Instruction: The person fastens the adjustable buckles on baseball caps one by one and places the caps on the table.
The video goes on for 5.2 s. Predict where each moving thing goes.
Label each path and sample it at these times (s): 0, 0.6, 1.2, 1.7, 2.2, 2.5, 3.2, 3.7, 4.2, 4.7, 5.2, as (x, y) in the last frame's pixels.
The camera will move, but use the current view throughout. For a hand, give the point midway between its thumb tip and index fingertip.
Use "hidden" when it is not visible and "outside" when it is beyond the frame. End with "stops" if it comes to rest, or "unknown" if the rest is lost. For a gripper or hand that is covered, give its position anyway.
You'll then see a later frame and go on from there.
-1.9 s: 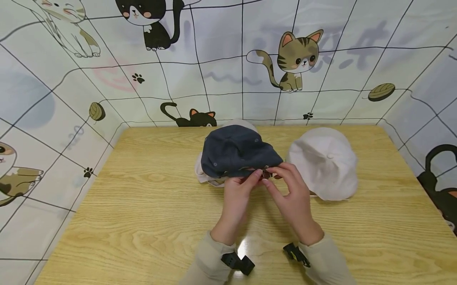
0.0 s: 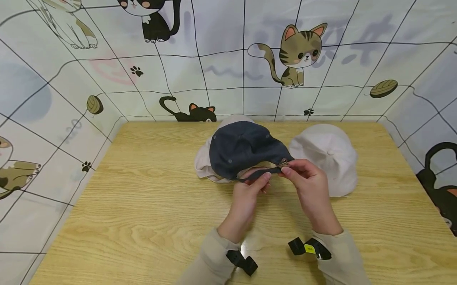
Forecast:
left hand: (272, 174) (260, 172) (246, 164) (265, 172) (269, 171) (270, 172) (265, 167) (262, 165) (263, 165) (267, 169) (268, 170)
right hand: (287, 168) (291, 168) (293, 167) (280, 170) (276, 170) (278, 167) (279, 167) (278, 169) (274, 170) (274, 173) (275, 174)

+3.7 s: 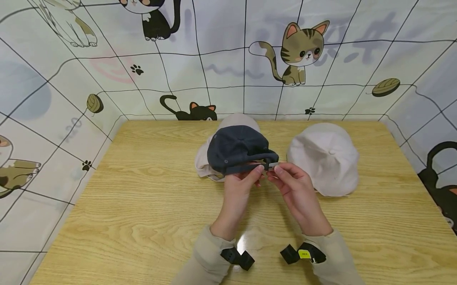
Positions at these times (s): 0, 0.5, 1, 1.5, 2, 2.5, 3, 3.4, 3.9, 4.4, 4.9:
navy blue baseball cap: (239, 149) (239, 149) (240, 150) (241, 150) (242, 150) (241, 145) (247, 142) (241, 145) stops
left hand: (263, 165) (264, 165) (269, 168) (269, 169) (270, 170) (250, 159) (232, 152) (265, 173) (268, 179) (266, 172) (259, 171)
right hand: (280, 168) (275, 170) (275, 173) (276, 173) (277, 172) (279, 173) (281, 174) (276, 177) (266, 183) (269, 183) (272, 184)

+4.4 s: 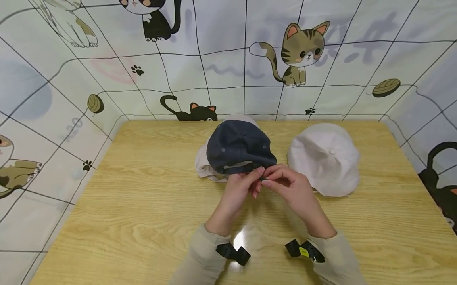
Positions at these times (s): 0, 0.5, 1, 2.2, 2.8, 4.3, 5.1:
navy blue baseball cap: (240, 146) (238, 146) (246, 147) (251, 142) (250, 144) (252, 146) (263, 161)
left hand: (266, 172) (260, 171) (266, 179) (250, 162) (268, 173) (266, 172) (235, 153)
right hand: (269, 183) (272, 184) (271, 176) (279, 179) (273, 179) (281, 163) (297, 167)

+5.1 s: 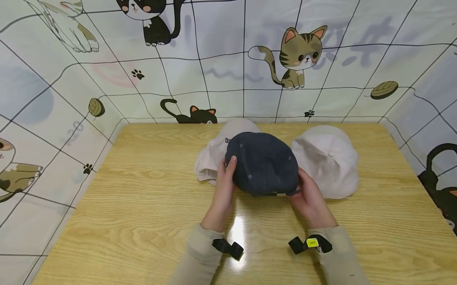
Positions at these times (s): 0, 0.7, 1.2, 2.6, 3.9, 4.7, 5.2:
navy blue baseball cap: (262, 163) (262, 171) (264, 169) (270, 171) stops
left hand: (235, 155) (239, 156) (239, 156) (249, 160) (249, 160) unknown

